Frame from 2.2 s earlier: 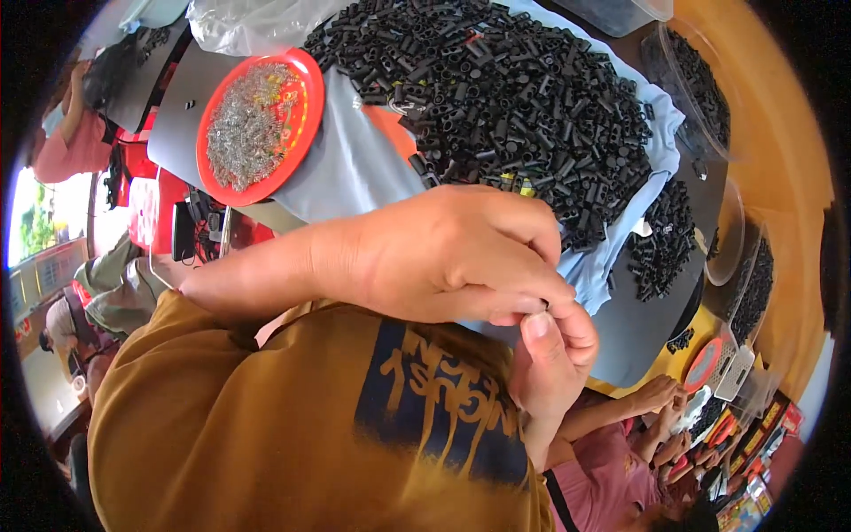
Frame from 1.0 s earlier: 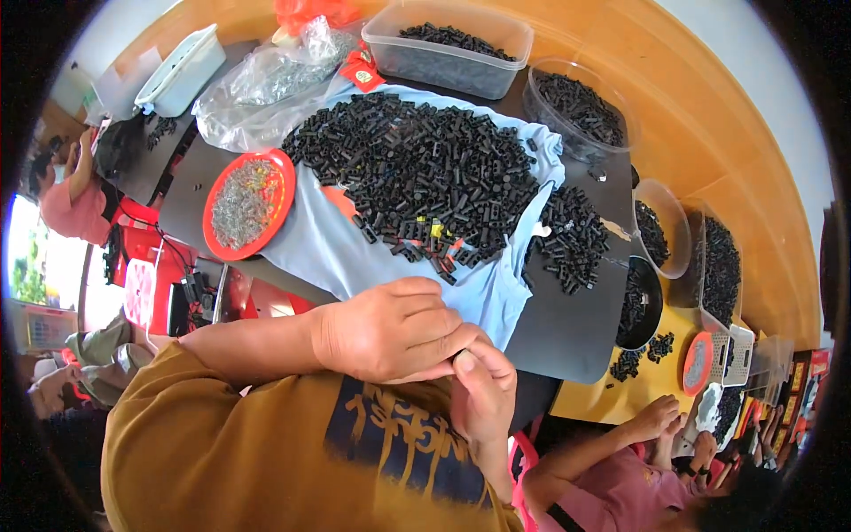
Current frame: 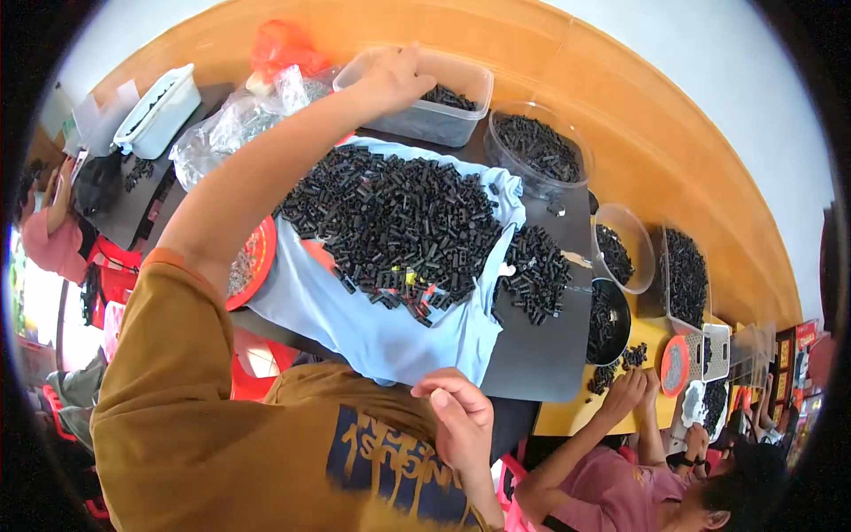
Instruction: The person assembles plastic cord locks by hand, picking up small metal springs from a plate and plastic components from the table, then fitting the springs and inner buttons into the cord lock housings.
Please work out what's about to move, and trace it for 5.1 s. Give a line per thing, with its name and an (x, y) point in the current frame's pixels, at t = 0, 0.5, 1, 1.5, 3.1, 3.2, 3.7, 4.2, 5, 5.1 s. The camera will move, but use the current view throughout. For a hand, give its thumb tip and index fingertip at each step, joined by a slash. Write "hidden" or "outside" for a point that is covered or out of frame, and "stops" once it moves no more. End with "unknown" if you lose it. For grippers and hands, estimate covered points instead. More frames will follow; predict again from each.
black cord lock housing: hidden hidden hidden hidden (507, 351) (504, 352) (500, 354) (459, 353) (423, 348) (424, 349)
left hand: (436, 80)/(429, 60) (490, 385)/(505, 373) (512, 307)/(523, 298) (500, 308)/(511, 301) (437, 341)/(453, 326) (441, 345)/(456, 328) (463, 352)/(463, 340) (387, 401)/(400, 414) (310, 406)/(327, 398) (313, 396)/(332, 385)
right hand: (437, 393)/(425, 384) (415, 406)/(410, 391) (443, 405)/(441, 393) (530, 345)/(542, 331) (503, 360)/(510, 353) (501, 361)/(508, 353) (495, 365)/(505, 354) (462, 363)/(467, 348) (420, 354)/(425, 339) (420, 353)/(426, 340)

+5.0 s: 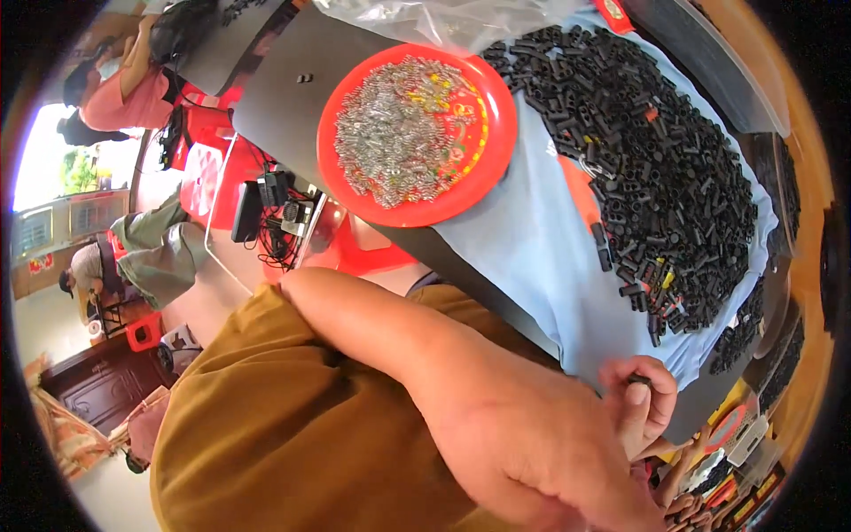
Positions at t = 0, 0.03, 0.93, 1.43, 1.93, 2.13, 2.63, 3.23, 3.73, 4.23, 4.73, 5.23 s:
black cord lock housing: (640, 382) (640, 383) (621, 353) (613, 342) (611, 343) (612, 342) (611, 344) (566, 259) (502, 219) (542, 262) (621, 334) (624, 350)
small metal spring: hidden hidden hidden hidden hidden hidden hidden hidden hidden (531, 263) (600, 345) (624, 355)
left hand: outside (563, 510)/(596, 506) (423, 153)/(425, 139) (416, 165)/(421, 149) (439, 179)/(462, 161) (441, 178)/(453, 166) (452, 178)/(460, 164) (445, 179)/(455, 164) (446, 208)/(461, 191) (500, 268)/(525, 248) (574, 335)/(590, 328) (607, 350)/(618, 348)
right hand: (637, 391)/(644, 368) (636, 389)/(644, 367) (612, 357)/(617, 341) (600, 347)/(609, 330) (601, 346)/(607, 328) (597, 347)/(607, 327) (588, 351)/(606, 329) (543, 277)/(557, 246) (484, 228)/(486, 202) (533, 265)/(529, 256) (643, 335)/(623, 307) (637, 365)/(631, 330)

